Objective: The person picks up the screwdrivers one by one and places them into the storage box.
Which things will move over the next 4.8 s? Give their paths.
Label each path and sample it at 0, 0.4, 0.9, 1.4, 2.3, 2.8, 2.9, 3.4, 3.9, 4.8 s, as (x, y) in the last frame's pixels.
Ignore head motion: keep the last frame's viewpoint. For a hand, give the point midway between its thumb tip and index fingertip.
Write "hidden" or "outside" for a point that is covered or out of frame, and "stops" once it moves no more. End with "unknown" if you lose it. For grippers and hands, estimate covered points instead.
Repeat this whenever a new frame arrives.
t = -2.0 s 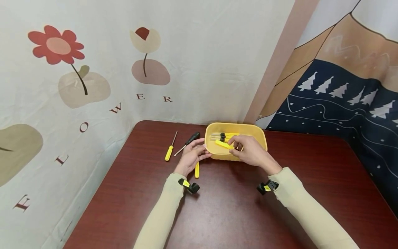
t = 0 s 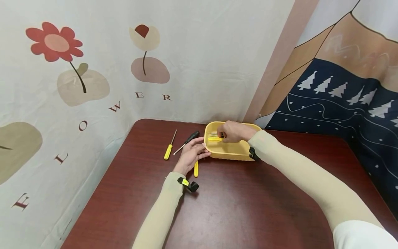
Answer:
right hand: (218, 140) (217, 141) (218, 140) (218, 140) (216, 137) (220, 131) (221, 130) (233, 126) (255, 127) (261, 142)

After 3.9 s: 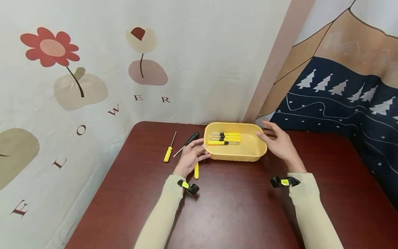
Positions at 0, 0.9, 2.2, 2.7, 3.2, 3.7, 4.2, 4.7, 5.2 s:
left hand: (200, 143) (200, 143) (195, 142) (183, 143) (169, 142) (166, 146) (165, 147) (163, 147) (165, 144)
right hand: (255, 127) (262, 142) stops

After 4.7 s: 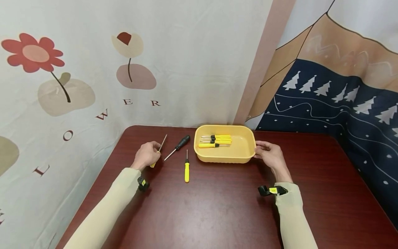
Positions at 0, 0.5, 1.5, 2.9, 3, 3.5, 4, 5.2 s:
yellow long-shaft screwdriver: (159, 151) (160, 148) (173, 143) (198, 139) (199, 138) (212, 140) (215, 142) (220, 149)
left hand: (153, 151) (155, 147) (168, 143) (193, 140) (194, 140) (203, 140) (209, 141) (212, 148)

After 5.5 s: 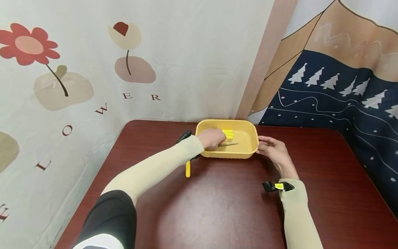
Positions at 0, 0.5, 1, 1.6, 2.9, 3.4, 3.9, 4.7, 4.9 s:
left hand: (212, 143) (211, 142) (213, 142) (218, 134) (186, 126) (179, 133) (177, 139) stops

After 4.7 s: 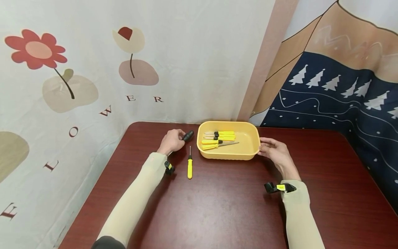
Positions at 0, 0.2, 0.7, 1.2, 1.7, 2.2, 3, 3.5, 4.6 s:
black-handled screwdriver: (183, 140) (183, 137) (186, 133) (193, 133) (202, 133) (210, 135) (224, 140) (225, 145) (227, 146)
left hand: (179, 139) (179, 137) (182, 132) (190, 132) (199, 132) (209, 134) (222, 139) (223, 145) (220, 144)

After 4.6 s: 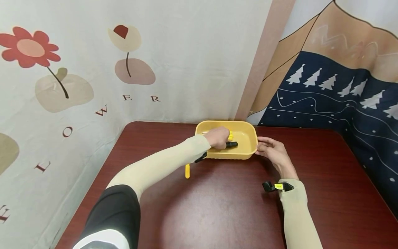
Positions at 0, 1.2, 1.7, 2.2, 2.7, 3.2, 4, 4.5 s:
left hand: (217, 144) (218, 143) (226, 140) (218, 133) (206, 130) (194, 131) (184, 149) (184, 159)

